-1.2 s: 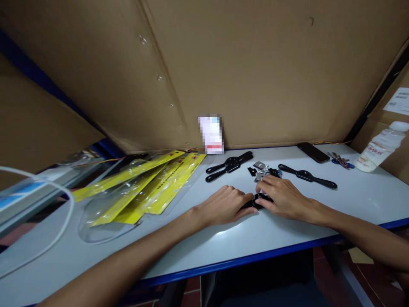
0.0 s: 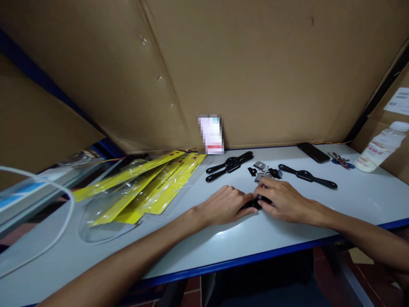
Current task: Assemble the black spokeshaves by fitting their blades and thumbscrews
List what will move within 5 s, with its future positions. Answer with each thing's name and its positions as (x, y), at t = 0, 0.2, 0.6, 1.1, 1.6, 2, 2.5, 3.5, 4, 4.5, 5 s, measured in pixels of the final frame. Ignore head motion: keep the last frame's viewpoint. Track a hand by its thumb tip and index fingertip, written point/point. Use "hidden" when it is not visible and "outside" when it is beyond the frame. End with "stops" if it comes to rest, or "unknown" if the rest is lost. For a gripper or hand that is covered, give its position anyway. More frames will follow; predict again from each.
right hand: (261, 201)/(257, 201) (262, 199)/(258, 198) (257, 197)/(262, 196) (265, 196)/(258, 197) (261, 200)/(260, 201) (264, 200)/(261, 205) (262, 196)/(257, 199) (257, 187)/(261, 185) (264, 170)/(264, 172) (266, 166)/(266, 170) (280, 160)/(278, 163)

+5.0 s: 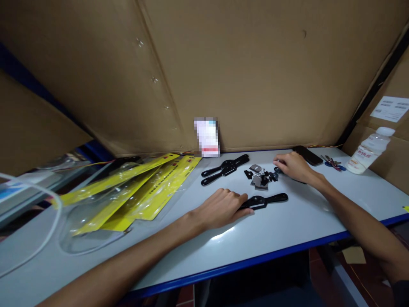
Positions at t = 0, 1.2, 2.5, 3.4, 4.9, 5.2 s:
black spokeshave: (256, 202) (238, 167) (232, 175) stops
black spokeshave: hidden (302, 170) (262, 205) stops
left hand: (254, 210)/(239, 210) (236, 178)/(226, 182) (252, 214)/(239, 207) (250, 213)/(238, 212) stops
right hand: (276, 163)/(274, 166) (310, 178)/(311, 177) (275, 205)/(280, 204) (261, 199)/(267, 203) unknown

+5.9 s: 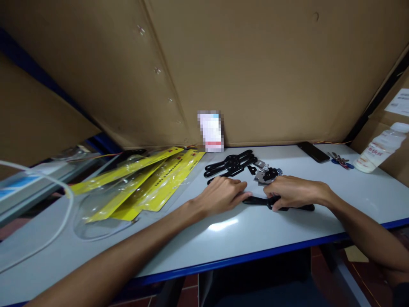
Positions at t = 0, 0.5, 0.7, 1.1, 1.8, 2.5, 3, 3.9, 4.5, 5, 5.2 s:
black spokeshave: (273, 202) (251, 192) (253, 196) stops
left hand: (249, 193)/(237, 196) (249, 193)/(240, 194) (252, 202)/(243, 197) (252, 205)/(242, 199) (252, 205)/(241, 200) (252, 205)/(242, 200) (251, 207)/(242, 199) (249, 203)/(241, 199) (249, 203)/(242, 199) (247, 203)/(249, 193) (248, 202)/(250, 194)
right hand: (275, 206)/(275, 202) (269, 162)/(266, 165) (268, 172)/(263, 167) (260, 182)/(252, 178) (284, 162)/(278, 161) (271, 167)/(263, 166) (279, 167)/(270, 167) (279, 163)/(271, 163) (280, 158)/(286, 161) (282, 161)/(281, 161) (281, 158)/(280, 158)

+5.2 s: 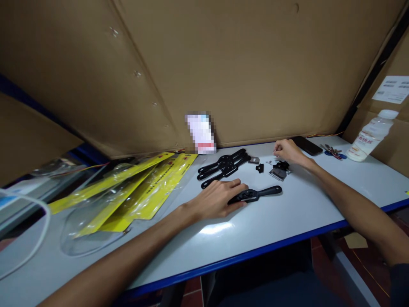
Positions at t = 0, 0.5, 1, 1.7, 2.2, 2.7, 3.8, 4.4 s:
slotted steel blade: (278, 173) (278, 173) (278, 173) (278, 173) (278, 173) (276, 169) (252, 186) (252, 189)
left hand: (244, 201)/(246, 193) (243, 202)/(237, 197) (245, 202)/(232, 202) (245, 202)/(233, 203) (245, 203)/(233, 202) (235, 203)/(229, 202) (240, 194)/(237, 195) (239, 193)/(236, 194)
right hand: (275, 154)/(274, 154) (277, 154)/(276, 156) (285, 167)/(291, 168) (290, 156)/(290, 160) (282, 168)/(290, 166) (279, 174)/(286, 171) (255, 182)/(255, 186) (255, 185)/(253, 188)

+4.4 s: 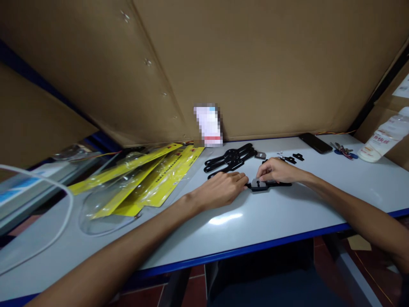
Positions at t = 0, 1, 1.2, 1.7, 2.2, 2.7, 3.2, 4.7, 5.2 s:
black cap iron: (298, 156) (298, 156) (298, 156) (298, 156) (298, 156) (301, 155) (258, 185) (258, 190) (257, 191)
left hand: (245, 187)/(241, 188) (253, 199)/(243, 194) stops
right hand: (261, 181)/(259, 183) (260, 185)/(261, 188) (260, 186)/(260, 188) (260, 186)/(261, 189) (298, 151)/(296, 152) (297, 159)/(302, 158) (262, 180)/(264, 182) (298, 151)/(293, 151) (279, 152)/(279, 150)

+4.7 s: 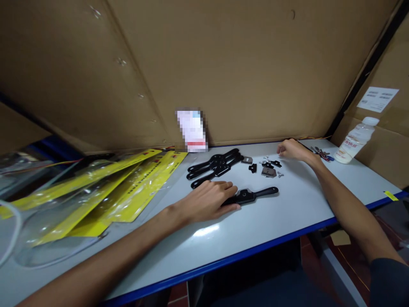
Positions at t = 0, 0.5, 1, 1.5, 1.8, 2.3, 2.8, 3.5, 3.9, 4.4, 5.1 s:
small silver thumbscrew: hidden hidden (269, 157) (266, 152) (253, 166) (244, 190) (243, 188) (242, 189) (241, 189) hidden hidden
left hand: (239, 205)/(227, 202) (240, 205)/(228, 202) (240, 206)/(227, 202) (241, 191)/(237, 195) (242, 191)/(238, 196) (241, 190)/(235, 197) (241, 190)/(236, 196) (246, 206)/(235, 197) (247, 207)/(240, 193) (245, 199)/(237, 195) (245, 200)/(241, 194)
right hand: (282, 155)/(278, 155) (265, 157)/(265, 154) (271, 158)/(268, 160) (268, 153)/(265, 155) (257, 166)/(254, 167) (250, 188)/(245, 190) (246, 188)/(243, 191) (246, 191)/(237, 195) (245, 188)/(243, 194) (243, 187)/(243, 191) (246, 188)/(249, 193)

